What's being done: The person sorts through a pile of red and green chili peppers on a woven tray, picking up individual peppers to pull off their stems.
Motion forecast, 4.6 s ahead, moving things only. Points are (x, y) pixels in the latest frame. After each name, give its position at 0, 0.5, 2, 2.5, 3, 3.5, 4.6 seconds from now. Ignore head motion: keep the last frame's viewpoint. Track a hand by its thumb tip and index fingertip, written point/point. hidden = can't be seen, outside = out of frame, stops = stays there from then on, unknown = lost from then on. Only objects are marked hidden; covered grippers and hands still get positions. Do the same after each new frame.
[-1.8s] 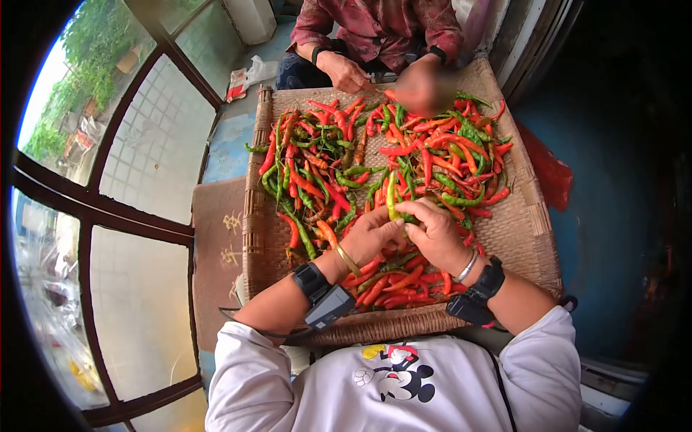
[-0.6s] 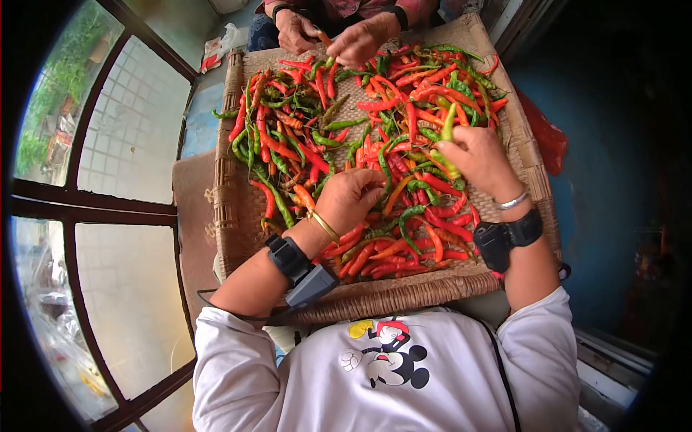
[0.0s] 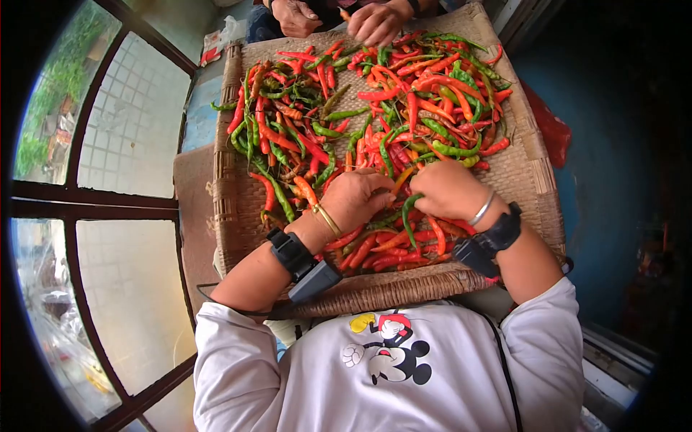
curved dark green chili pepper: (407, 216) (461, 160) hidden hidden hidden hidden hidden
small green chili pepper: hidden hidden hidden (400, 189) (459, 170) hidden hidden
left hand: (386, 198)/(392, 186) (391, 223)/(393, 208) (384, 222)/(371, 211) (387, 205)/(383, 196) (371, 194)/(369, 181) (384, 179)/(375, 178) (379, 185)/(379, 179)
right hand: (423, 201)/(425, 195) (481, 151)/(485, 146) (426, 183)/(424, 175) (398, 202)/(394, 190) (466, 166)/(467, 166) (413, 181)/(410, 166) (450, 136)/(453, 144)

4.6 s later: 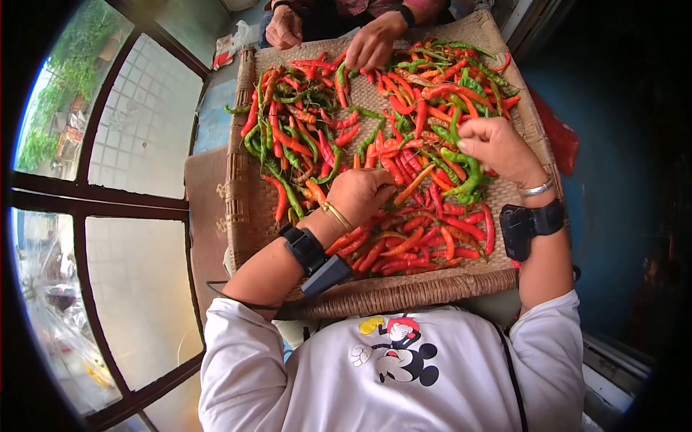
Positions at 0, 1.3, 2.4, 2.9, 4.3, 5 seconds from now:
long wrinkled green chili pepper: hidden hidden hidden hidden (354, 149) (415, 146)
left hand: (390, 190)/(390, 184) (412, 200)/(410, 186) (338, 190)/(341, 180) (356, 158)/(348, 151) (350, 175)/(346, 162) (402, 194)/(404, 178)
right hand: (459, 142)/(462, 150) (434, 172)/(440, 170) (425, 188)/(423, 185) (410, 201)/(406, 195) (396, 200)/(391, 200) (411, 164)/(403, 178)

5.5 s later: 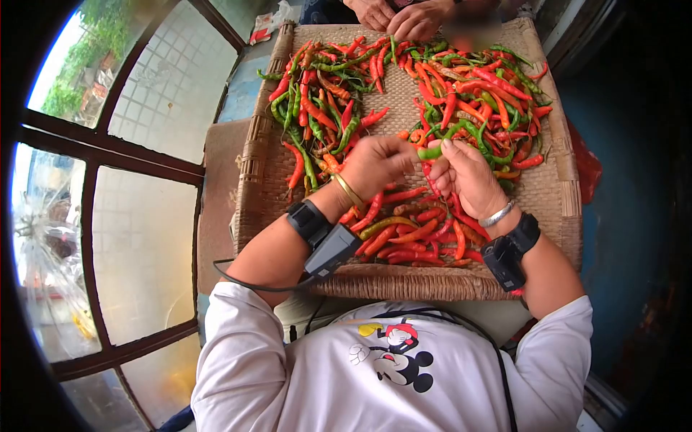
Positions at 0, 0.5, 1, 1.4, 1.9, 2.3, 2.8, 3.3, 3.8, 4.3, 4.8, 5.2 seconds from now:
long wrinkled green chili pepper: (443, 143) (397, 113) stops
short green chili pepper: hidden hidden hidden (437, 170) (383, 97) hidden hidden hidden hidden hidden hidden hidden
small red chili pepper: hidden hidden hidden hidden hidden hidden (402, 141) (433, 169) hidden hidden hidden hidden
left hand: (413, 158)/(416, 160) (359, 143)/(347, 126) (394, 148)/(391, 132) (406, 187)/(411, 170) (389, 124)/(384, 122) (368, 159)/(359, 153) (397, 157)/(392, 149) (428, 188)/(424, 184) (398, 147)/(398, 139) (413, 189)/(419, 169) (406, 168)/(405, 160) (319, 89)/(317, 79)
right hand: (446, 141)/(434, 157) (428, 167)/(419, 169) (429, 160)/(422, 170) (448, 143)/(441, 163) (451, 141)/(433, 151) (434, 158)/(425, 167) (431, 156)/(423, 171) (449, 141)/(437, 156) (438, 172)/(446, 167) (436, 185)/(444, 182) (443, 151)/(440, 161) (438, 154)/(435, 163)

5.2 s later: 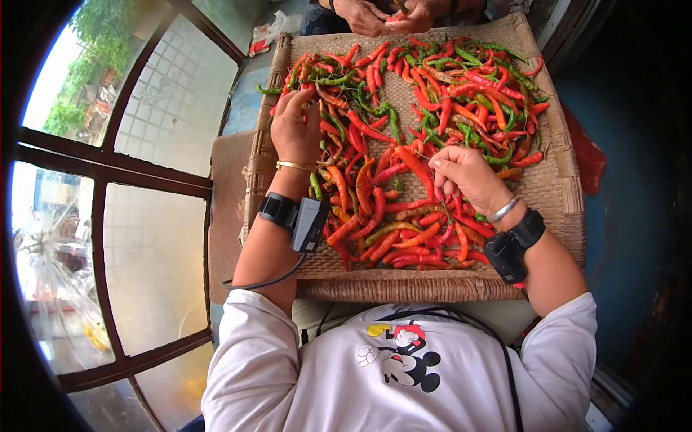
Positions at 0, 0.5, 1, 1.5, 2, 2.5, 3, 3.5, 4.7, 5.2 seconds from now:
left hand: (316, 103)/(313, 93) (359, 142)/(362, 130) (361, 145)/(367, 132) (389, 168)/(397, 155) (311, 108)/(287, 80) (354, 134)/(353, 103) (377, 147)/(386, 129) (378, 134)/(376, 119) (361, 146)/(353, 141) (343, 102)/(341, 107)
right hand: (435, 160)/(433, 168) (429, 171)/(429, 180) (431, 171)/(429, 179) (431, 172)/(430, 181) (433, 170)/(429, 177) (430, 178)/(429, 185) (430, 177)/(428, 184) (430, 176)/(428, 184) (423, 186)/(423, 193) (423, 187)/(423, 194)

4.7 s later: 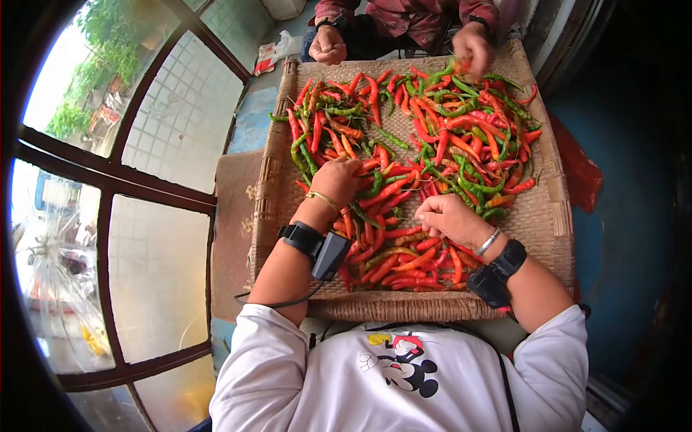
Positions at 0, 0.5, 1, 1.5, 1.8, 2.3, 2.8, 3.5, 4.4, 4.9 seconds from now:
orange-red chili pepper: hidden (349, 157) (411, 190) (372, 120) (372, 120) (372, 120) (372, 120) (372, 120) hidden hidden
hooked green chili pepper: hidden hidden hidden hidden hidden (404, 184) (421, 177) (365, 135) stops
left hand: (363, 176)/(356, 171) (348, 137)/(345, 141) (404, 173)/(403, 182) (388, 187)/(375, 171) (373, 188)/(369, 175) (379, 173)/(380, 160) (412, 193)/(414, 187) (378, 193)/(379, 181) (412, 187)/(412, 183) (364, 148)/(368, 157)
right hand: (419, 215)/(419, 222) (420, 216)/(420, 222) (413, 220)/(415, 228) (419, 214)/(417, 219) (419, 216)/(417, 221) (416, 214)/(413, 220) (410, 223)/(414, 236) (418, 214)/(413, 219) (407, 221)/(411, 231) (413, 214)/(412, 223)

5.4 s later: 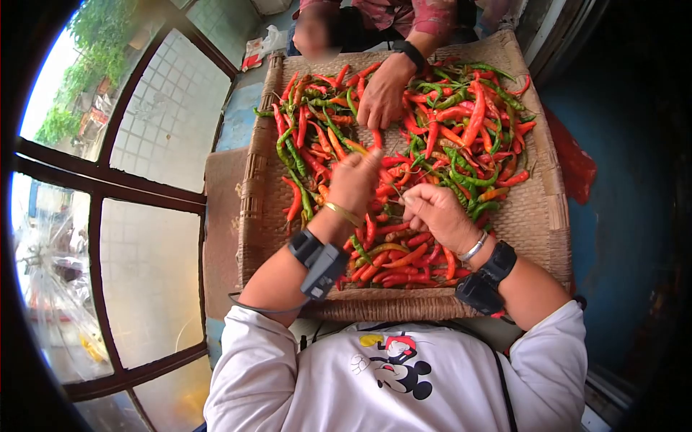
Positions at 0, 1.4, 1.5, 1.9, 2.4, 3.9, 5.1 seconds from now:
long red chili pepper: hidden (374, 195) (374, 195) (384, 191) (391, 182) hidden hidden
left hand: (375, 149)/(379, 164) (332, 132)/(338, 143) (349, 183)/(331, 184) (352, 212)/(351, 200) (363, 202)/(360, 199) (406, 240)/(412, 224) (376, 156)/(385, 165)
right hand: (406, 199)/(402, 206) (405, 205)/(399, 213) (404, 207)/(398, 214) (401, 215)/(397, 219) (400, 217)/(396, 221) (464, 187)/(473, 186) (432, 178)/(430, 175)

